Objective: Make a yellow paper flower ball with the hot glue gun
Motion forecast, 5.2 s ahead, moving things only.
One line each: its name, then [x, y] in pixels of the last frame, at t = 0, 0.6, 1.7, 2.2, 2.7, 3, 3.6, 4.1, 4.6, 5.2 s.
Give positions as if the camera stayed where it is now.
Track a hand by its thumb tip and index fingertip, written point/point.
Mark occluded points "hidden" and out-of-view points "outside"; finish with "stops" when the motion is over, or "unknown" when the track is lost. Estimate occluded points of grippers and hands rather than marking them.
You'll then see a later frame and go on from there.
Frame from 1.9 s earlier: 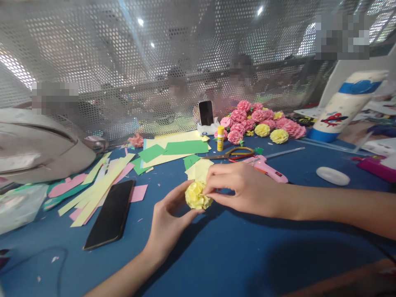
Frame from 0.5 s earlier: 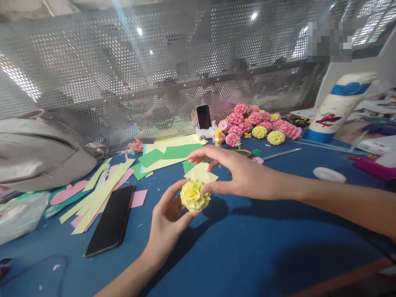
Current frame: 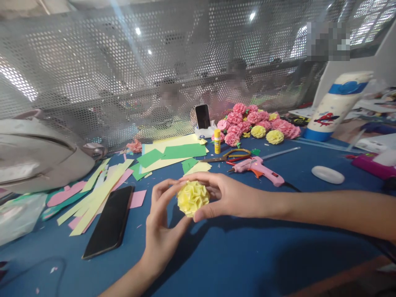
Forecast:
yellow paper flower ball: [192, 199] [192, 199] [192, 198] [194, 200] [194, 199] [196, 202] [202, 206] [197, 201] [196, 203] [193, 202]
left hand: [192, 210]/[185, 187] [193, 209]/[185, 185] [195, 210]/[186, 185] [197, 211]/[188, 185] [196, 211]/[187, 185] [199, 215]/[191, 187] [203, 220]/[197, 190] [197, 215]/[194, 187] [199, 217]/[192, 188] [197, 213]/[185, 188]
right hand: [192, 223]/[178, 187] [192, 222]/[180, 191] [205, 196]/[200, 190] [204, 201]/[201, 198] [205, 195]/[200, 191] [206, 199]/[196, 197] [207, 200]/[200, 195] [211, 181]/[208, 184] [210, 192]/[208, 193] [207, 204]/[204, 201]

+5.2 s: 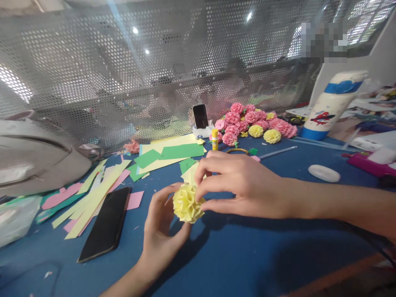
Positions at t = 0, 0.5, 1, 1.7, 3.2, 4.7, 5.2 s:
yellow paper flower ball: [187, 204] [186, 203] [186, 202] [195, 208] [199, 210] [196, 205] [196, 204]
left hand: [192, 215]/[180, 189] [190, 216]/[176, 193] [189, 217]/[177, 193] [194, 220]/[185, 192] [200, 223]/[193, 193] [196, 216]/[193, 191] [195, 216]/[192, 191]
right hand: [202, 206]/[198, 203] [202, 202]/[202, 202] [200, 205]/[201, 202] [205, 200]/[200, 200] [211, 193]/[210, 194] [211, 202]/[210, 203] [209, 200]/[210, 201]

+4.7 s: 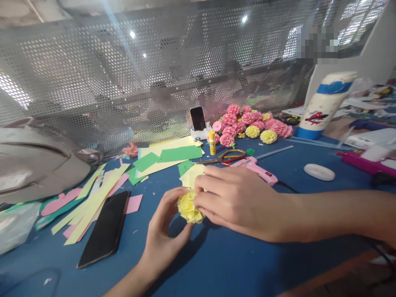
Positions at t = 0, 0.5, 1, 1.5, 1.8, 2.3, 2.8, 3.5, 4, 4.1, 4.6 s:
yellow paper flower ball: [191, 206] [191, 206] [191, 206] [190, 206] [189, 205] [190, 210] [187, 206] [185, 203] stops
left hand: [192, 218]/[188, 193] [191, 217]/[187, 193] [191, 217]/[186, 193] [191, 219]/[183, 192] [191, 220]/[184, 191] [183, 221]/[189, 200] [187, 219]/[185, 194] [191, 214]/[184, 194] [191, 212]/[184, 193] stops
right hand: [205, 203]/[204, 204] [203, 201]/[204, 203] [203, 199]/[202, 200] [206, 194]/[208, 197] [203, 204]/[201, 201] [201, 201]/[195, 199] [201, 205]/[198, 202] [197, 201]/[199, 200] [194, 198]/[199, 199] [195, 199]/[199, 201] [196, 198]/[203, 203]

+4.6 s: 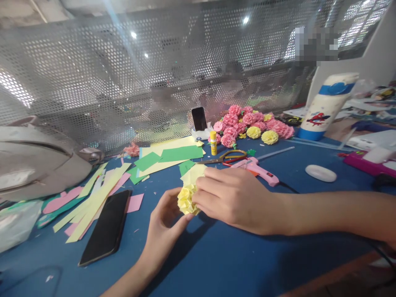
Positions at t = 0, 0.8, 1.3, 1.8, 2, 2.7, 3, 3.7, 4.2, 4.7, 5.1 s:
yellow paper flower ball: [189, 200] [190, 201] [185, 197] [185, 198] [183, 197] [185, 197] [186, 198] [183, 194] [182, 198] [181, 199] [182, 201]
left hand: [195, 210]/[187, 192] [195, 211]/[189, 192] [190, 206]/[184, 189] [191, 209]/[181, 193] [192, 210]/[180, 188] [192, 206]/[181, 192] [192, 208]/[183, 192] [188, 205]/[179, 189] [188, 206]/[177, 188] [188, 209]/[177, 190] [190, 211]/[180, 191]
right hand: [199, 197]/[206, 202] [204, 199]/[205, 203] [197, 200]/[199, 195] [190, 208]/[196, 199] [192, 204]/[195, 199] [197, 196]/[201, 197] [202, 192]/[204, 198] [193, 199]/[193, 192] [193, 196]/[191, 187] [191, 195]/[195, 194] [191, 199]/[191, 198]

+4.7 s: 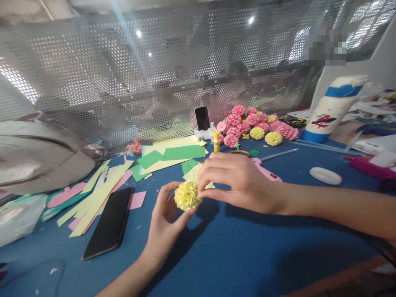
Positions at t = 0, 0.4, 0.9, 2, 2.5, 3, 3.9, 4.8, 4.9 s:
yellow paper flower ball: [187, 196] [188, 199] [190, 194] [199, 216] [200, 222] [197, 219] stops
small yellow paper petal piece: [202, 144] [202, 144] [202, 144] [202, 144] hidden hidden [195, 183] [197, 205] [197, 205]
left hand: [194, 206]/[183, 188] [195, 209]/[185, 189] [197, 207]/[186, 184] [208, 228]/[205, 205] [206, 238]/[209, 210] [206, 236]/[206, 207] [209, 230]/[203, 203] stops
right hand: [199, 193]/[202, 192] [198, 196]/[197, 195] [199, 187]/[203, 188] [213, 155]/[209, 159] unknown

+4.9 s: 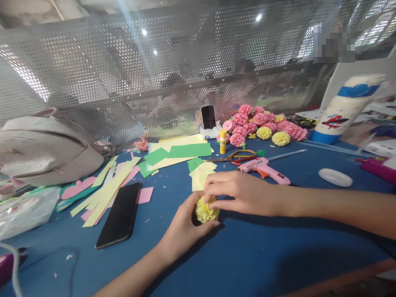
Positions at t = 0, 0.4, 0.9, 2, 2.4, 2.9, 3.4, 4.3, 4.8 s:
small yellow paper petal piece: [208, 200] hidden hidden hidden [221, 198] stops
pink hot glue gun: [264, 167] [264, 167] [264, 167] [264, 167] [264, 167] [264, 167] [264, 168] [240, 179] [243, 171]
left hand: [220, 222]/[214, 201] [221, 223]/[215, 200] [225, 224]/[217, 202] [224, 223]/[215, 194] [223, 225]/[217, 198] [222, 225]/[216, 197] [220, 226]/[215, 197] [218, 220]/[206, 196] [217, 217]/[206, 195]
right hand: [212, 207]/[209, 208] [208, 208]/[209, 213] [211, 212]/[210, 215] [220, 214]/[205, 211] [234, 195]/[225, 197] [273, 177]/[286, 180] [276, 178]/[281, 177] [250, 191]/[249, 184] [258, 183]/[252, 173]

